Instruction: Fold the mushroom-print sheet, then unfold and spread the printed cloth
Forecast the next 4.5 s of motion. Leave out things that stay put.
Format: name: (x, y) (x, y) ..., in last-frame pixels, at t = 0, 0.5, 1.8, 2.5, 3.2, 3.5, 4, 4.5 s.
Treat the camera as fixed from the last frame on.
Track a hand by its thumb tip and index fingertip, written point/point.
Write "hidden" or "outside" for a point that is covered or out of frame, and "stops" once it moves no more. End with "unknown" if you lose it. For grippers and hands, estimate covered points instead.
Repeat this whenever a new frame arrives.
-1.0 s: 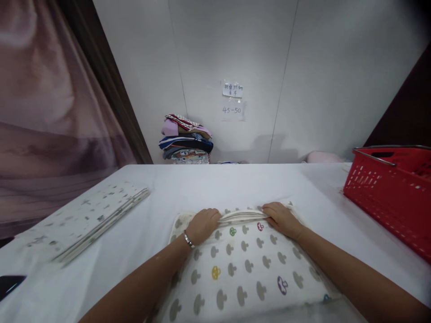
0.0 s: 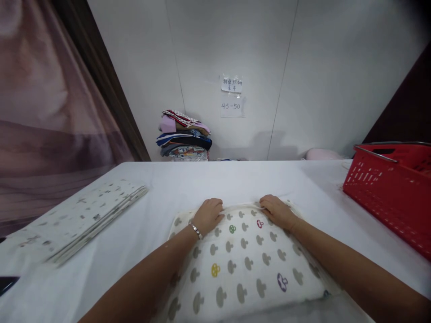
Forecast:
left hand: (223, 215)/(222, 213) (227, 203)/(219, 215) (225, 209)/(218, 215) (218, 218)/(224, 217) (220, 217)/(223, 213) (225, 208)/(218, 215) (223, 211)/(219, 212) (216, 210)/(212, 213)
right hand: (264, 209)/(260, 210) (261, 205)/(259, 205) (264, 205)/(263, 206) (270, 207)/(264, 199) (266, 205)/(266, 208) (268, 206)/(267, 207) (267, 205)/(268, 207) (271, 201)/(274, 205)

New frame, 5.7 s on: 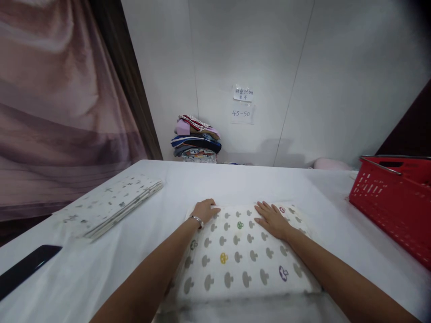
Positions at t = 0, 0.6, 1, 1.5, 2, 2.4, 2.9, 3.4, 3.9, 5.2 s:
mushroom-print sheet: (245, 249) (245, 247) (249, 250) (248, 250) (248, 245) (246, 245) (246, 243) (247, 243) (244, 246) (231, 245)
left hand: (218, 209)/(215, 208) (220, 208)/(218, 203) (235, 230)/(230, 213) (202, 218)/(200, 214) (196, 210)/(191, 213) (193, 210)/(189, 216) (189, 211)/(187, 215) (189, 210)/(187, 214) (178, 224)/(182, 226) (185, 222)/(174, 217)
right hand: (256, 219)/(254, 207) (255, 214)/(255, 203) (246, 228)/(244, 214) (251, 231)/(250, 216) (253, 235)/(252, 219) (250, 231)/(249, 216) unknown

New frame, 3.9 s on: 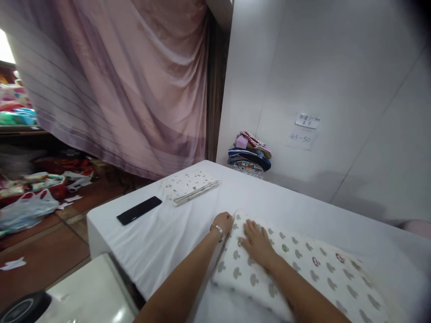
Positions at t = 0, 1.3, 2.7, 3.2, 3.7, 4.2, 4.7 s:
mushroom-print sheet: (288, 267) (275, 258) (274, 261) (277, 264) (278, 263) (285, 270) (295, 277)
left hand: (230, 217)/(231, 221) (236, 218)/(227, 210) (250, 225)/(246, 211) (252, 225)/(247, 211) (253, 226)/(247, 212) (235, 235)/(227, 221) (236, 232)/(230, 235)
right hand: (240, 238)/(244, 225) (384, 320)/(376, 297) (316, 244)/(319, 234) (323, 246)/(329, 238) (303, 248)/(304, 238) (297, 263)/(295, 245) (269, 251)/(271, 237)

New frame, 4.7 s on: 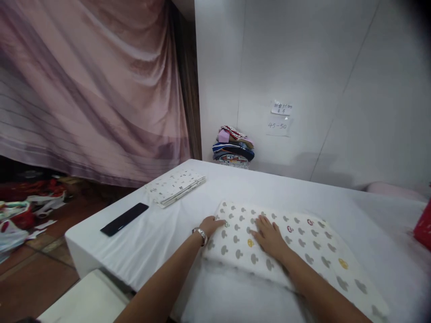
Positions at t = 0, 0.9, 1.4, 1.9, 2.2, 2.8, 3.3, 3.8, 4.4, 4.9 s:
mushroom-print sheet: (277, 247) (316, 248) (318, 250) (320, 248) (322, 252) (324, 248) (317, 246) (314, 247) (314, 248) (312, 251)
left hand: (224, 221)/(219, 225) (331, 219)/(325, 216) (319, 242)/(309, 224) (343, 259)/(326, 235) (338, 246)/(327, 233) (317, 299)/(306, 250) (293, 279)/(306, 257) (291, 285)/(304, 262) (294, 246)/(291, 227) (285, 205)/(280, 198)

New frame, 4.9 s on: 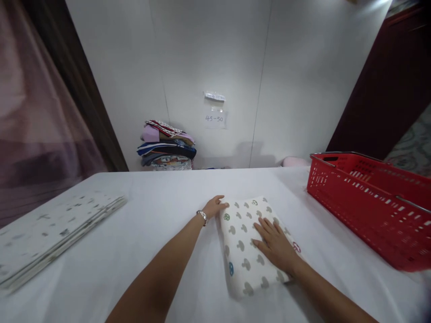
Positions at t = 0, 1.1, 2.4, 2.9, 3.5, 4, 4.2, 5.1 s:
mushroom-print sheet: (256, 242) (256, 241) (252, 243) (256, 243) (258, 241) (224, 242) stops
left hand: (228, 204)/(224, 197) (230, 205)/(227, 204) (250, 235)/(247, 219) (242, 222)/(235, 208) (233, 235)/(220, 227) (197, 212)/(193, 204) (193, 242)/(189, 222) (221, 295)/(234, 270)
right hand: (256, 242)/(254, 225) (257, 243)/(254, 225) (245, 217)/(247, 205) (251, 211)/(253, 200) (281, 230)/(284, 219) (249, 296)/(247, 266) (268, 273)/(260, 262) (257, 294)/(253, 285)

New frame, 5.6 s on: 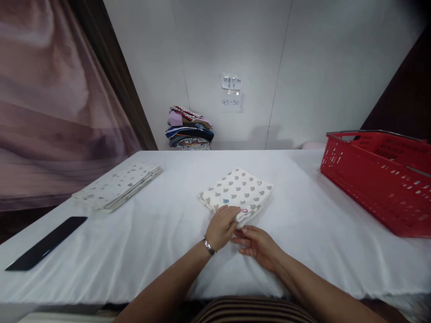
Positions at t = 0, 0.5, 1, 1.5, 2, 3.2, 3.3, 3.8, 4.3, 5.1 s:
mushroom-print sheet: (236, 195) (236, 196) (235, 195) (237, 191) (234, 187) (239, 214) stops
left hand: (234, 222)/(242, 211) (236, 218)/(246, 213) (233, 228)/(247, 215) (234, 214)/(245, 203) (229, 201)/(238, 186) (215, 188)/(209, 184) (215, 188)/(207, 183) (218, 187)/(211, 188) (216, 189)/(213, 187) (214, 188)/(213, 182)
right hand: (243, 229)/(242, 230) (241, 223)/(243, 221) (244, 222)/(245, 224) (250, 219)/(247, 214) (269, 201)/(265, 184) (257, 185)/(259, 183) (257, 188)/(259, 187) (255, 186)/(258, 187) (257, 200)/(250, 198) (255, 188)/(255, 188)

